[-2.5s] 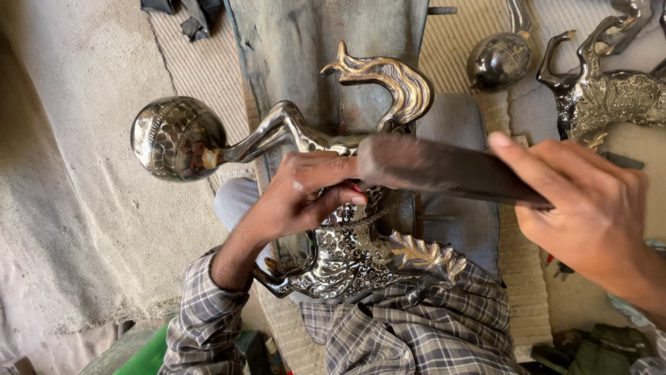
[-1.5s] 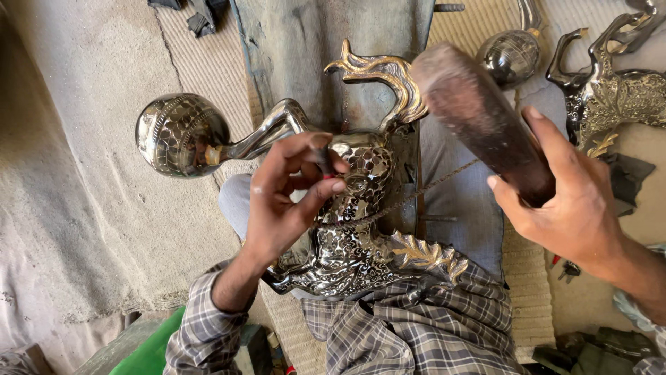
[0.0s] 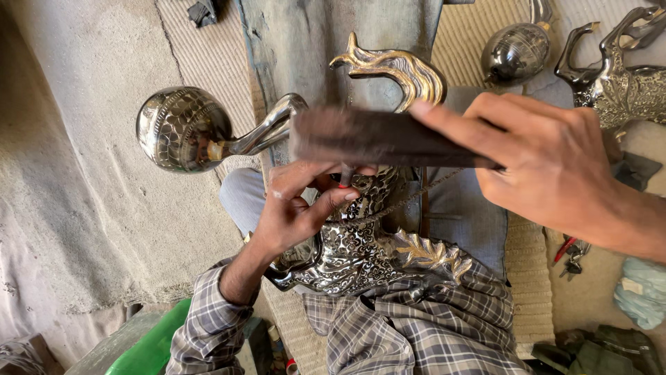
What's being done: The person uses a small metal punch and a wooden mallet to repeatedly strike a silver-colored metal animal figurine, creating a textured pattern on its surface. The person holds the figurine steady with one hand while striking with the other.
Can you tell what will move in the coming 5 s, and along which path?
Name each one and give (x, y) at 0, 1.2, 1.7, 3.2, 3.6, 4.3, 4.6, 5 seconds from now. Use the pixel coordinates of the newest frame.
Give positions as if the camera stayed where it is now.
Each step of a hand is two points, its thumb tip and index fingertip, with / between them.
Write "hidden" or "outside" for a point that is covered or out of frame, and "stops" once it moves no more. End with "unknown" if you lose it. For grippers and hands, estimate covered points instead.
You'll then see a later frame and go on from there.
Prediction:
dark wooden mallet: (406, 139) (437, 121) (465, 88) (547, 175) (498, 138) (376, 155) (357, 151) (382, 151)
small metal punch with red band: (346, 177) (359, 170) (358, 157) (298, 195) (310, 195) hidden hidden hidden
left hand: (355, 195)/(360, 159) (362, 190)/(367, 144) (362, 180)/(366, 135) (322, 200)/(288, 179) (334, 199)/(294, 183) (335, 208)/(302, 188) (337, 207)/(301, 187) (338, 206)/(309, 186)
right hand: (483, 146)/(430, 112) (493, 144)/(472, 82) (502, 137)/(503, 64) (467, 192)/(513, 153) (476, 194)/(495, 159) (431, 138)/(328, 153) (419, 129)/(312, 137) (443, 128)/(342, 142)

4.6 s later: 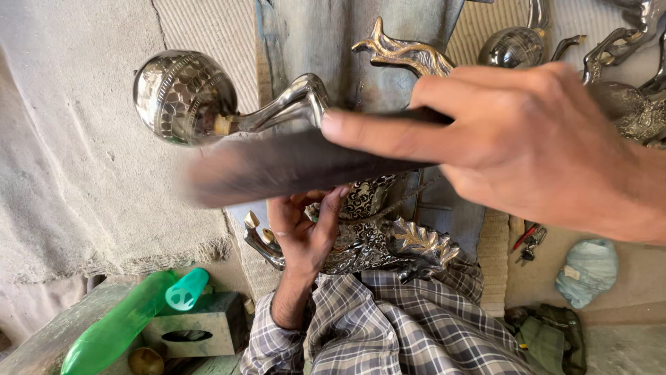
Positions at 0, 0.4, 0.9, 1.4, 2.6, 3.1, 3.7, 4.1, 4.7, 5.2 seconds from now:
dark wooden mallet: (380, 144) (398, 144) (353, 119) (390, 142) (406, 128) (548, 174) (581, 195) (490, 161) (455, 156) (536, 124)
small metal punch with red band: hidden hidden (330, 186) (331, 186) (330, 178) (324, 153) (373, 176) (376, 173) (379, 172) (380, 176)
left hand: (336, 191)/(303, 170) (338, 191)/(312, 169) (343, 193)/(321, 172) (346, 187)/(326, 174) (345, 181)/(322, 157) (337, 170)/(326, 126) (371, 195)/(393, 161) (370, 191)/(393, 157) (372, 191)/(396, 167) (369, 194)/(393, 161)
right hand: (437, 126)/(344, 128) (457, 128)/(364, 133) (446, 144)/(369, 77) (476, 133)/(376, 107) (489, 117)/(381, 100) (460, 172)/(510, 144) (505, 217)/(560, 185) (510, 198)/(532, 184) (500, 191)/(522, 134) (497, 183)/(506, 134)

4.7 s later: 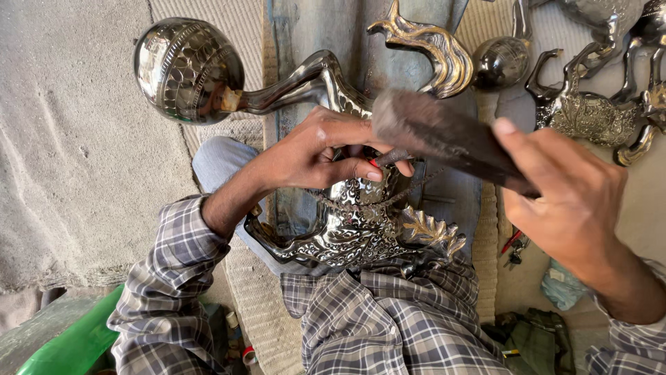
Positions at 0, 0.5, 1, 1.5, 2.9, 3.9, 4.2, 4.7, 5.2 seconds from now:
dark wooden mallet: (463, 144) (545, 108) (474, 143) (470, 143) (417, 98) (413, 102) (435, 61) (441, 66) (448, 47)
small metal punch with red band: (387, 159) (393, 159) (392, 159) (389, 159) (334, 145) (340, 148) (345, 145) (349, 143) (346, 130)
left hand: (379, 179)/(405, 154) (379, 180)/(409, 141) (381, 177)/(411, 139) (385, 172)/(410, 147) (344, 165)/(334, 120) (348, 166)/(350, 131) (352, 165)/(356, 124) (352, 161)/(357, 121) (351, 146)/(344, 97)
right hand: (506, 180)/(533, 116) (504, 171)/(520, 115) (516, 165)/(530, 103) (518, 164)/(519, 112) (479, 111)/(444, 64) (488, 111)/(430, 65) (490, 117)/(448, 33) (499, 97)/(455, 36) (514, 89)/(501, 11)

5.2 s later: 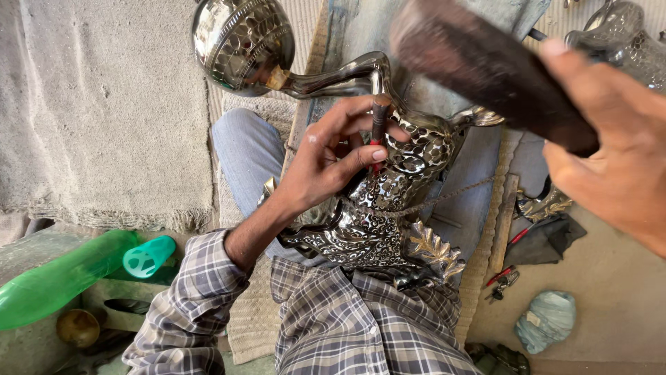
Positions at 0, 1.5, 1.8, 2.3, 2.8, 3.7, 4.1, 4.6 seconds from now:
dark wooden mallet: (499, 78) (584, 296) (596, 339) (553, 240) (518, 230) (612, 281) (558, 236) (600, 318)
small metal punch with red band: (378, 133) (445, 186) (446, 184) (445, 187) (439, 187) (446, 174) (439, 166) (427, 202)
left hand: (379, 151)/(384, 101) (428, 197)/(478, 181) (421, 191)/(471, 173) (421, 192)/(469, 179) (419, 190)/(469, 181) (425, 186)/(475, 162) (415, 176)/(459, 160) (403, 207)/(457, 201)
right hand: (551, 134)/(563, 58) (499, 277)/(551, 279) (525, 294)/(631, 334) (502, 261)/(559, 254) (509, 259)/(550, 238) (541, 257)/(659, 259) (502, 251)/(578, 234) (543, 289)/(627, 322)

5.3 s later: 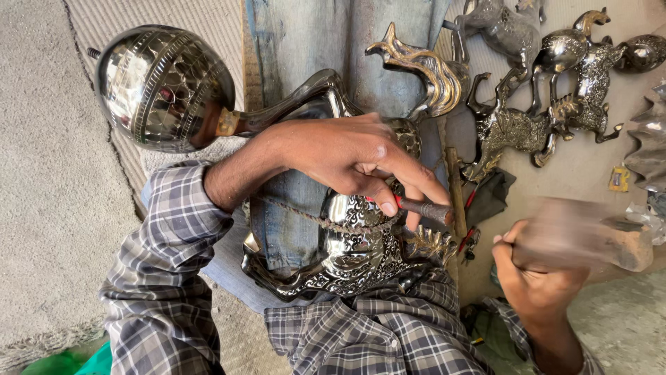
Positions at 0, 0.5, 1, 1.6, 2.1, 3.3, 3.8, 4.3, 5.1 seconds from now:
dark wooden mallet: (562, 237) (503, 230) (496, 227) (529, 191) (517, 187) (507, 145) (482, 135) (519, 144) (588, 171)
small metal punch with red band: (419, 207) (417, 207) (414, 204) (403, 177) (393, 153) (400, 148) (397, 146) (409, 153) (422, 161)
left hand: (393, 215)/(444, 201) (393, 215)/(445, 203) (399, 214)/(452, 203) (424, 174)/(458, 145) (390, 172)/(409, 133) (397, 169)/(414, 133) (393, 163)/(408, 138) (400, 168)/(429, 137) (403, 180)/(434, 149)
right hand: (500, 234)/(544, 225) (516, 240)/(547, 220) (519, 234)/(574, 212) (482, 217)/(533, 184) (454, 215)/(489, 197) (540, 181)/(544, 145) (532, 184)/(556, 144) (537, 169)/(552, 136) (527, 187)/(556, 175)

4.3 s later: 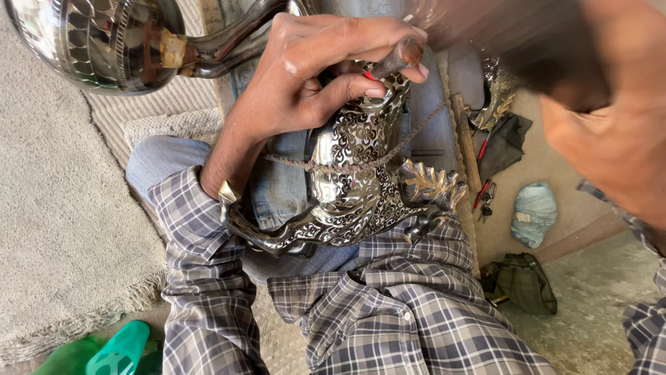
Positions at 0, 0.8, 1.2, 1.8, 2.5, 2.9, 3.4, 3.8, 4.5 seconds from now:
dark wooden mallet: (526, 42) (615, 76) (611, 82) (585, 57) (592, 59) (521, 66) (584, 106) (580, 102) (559, 73)
small metal punch with red band: (389, 63) (408, 76) (406, 69) (413, 66) (414, 67) (403, 53) (425, 74) (415, 61) (411, 68)
left hand: (383, 88)/(408, 32) (391, 107)/(419, 54) (396, 99)/(422, 42) (403, 96)/(431, 37) (397, 102)/(427, 43) (389, 85)/(415, 23) (404, 96)/(446, 51) (403, 89)/(442, 35) (393, 96)/(420, 40)
right hand: (550, 72)/(566, 17) (542, 110)/(576, 87) (544, 102)/(592, 51) (525, 91)/outside (530, 98)/(573, 30) (517, 99)/(576, 39) (514, 123)/(588, 80) (516, 119)/(587, 70) (512, 104)/(572, 35)

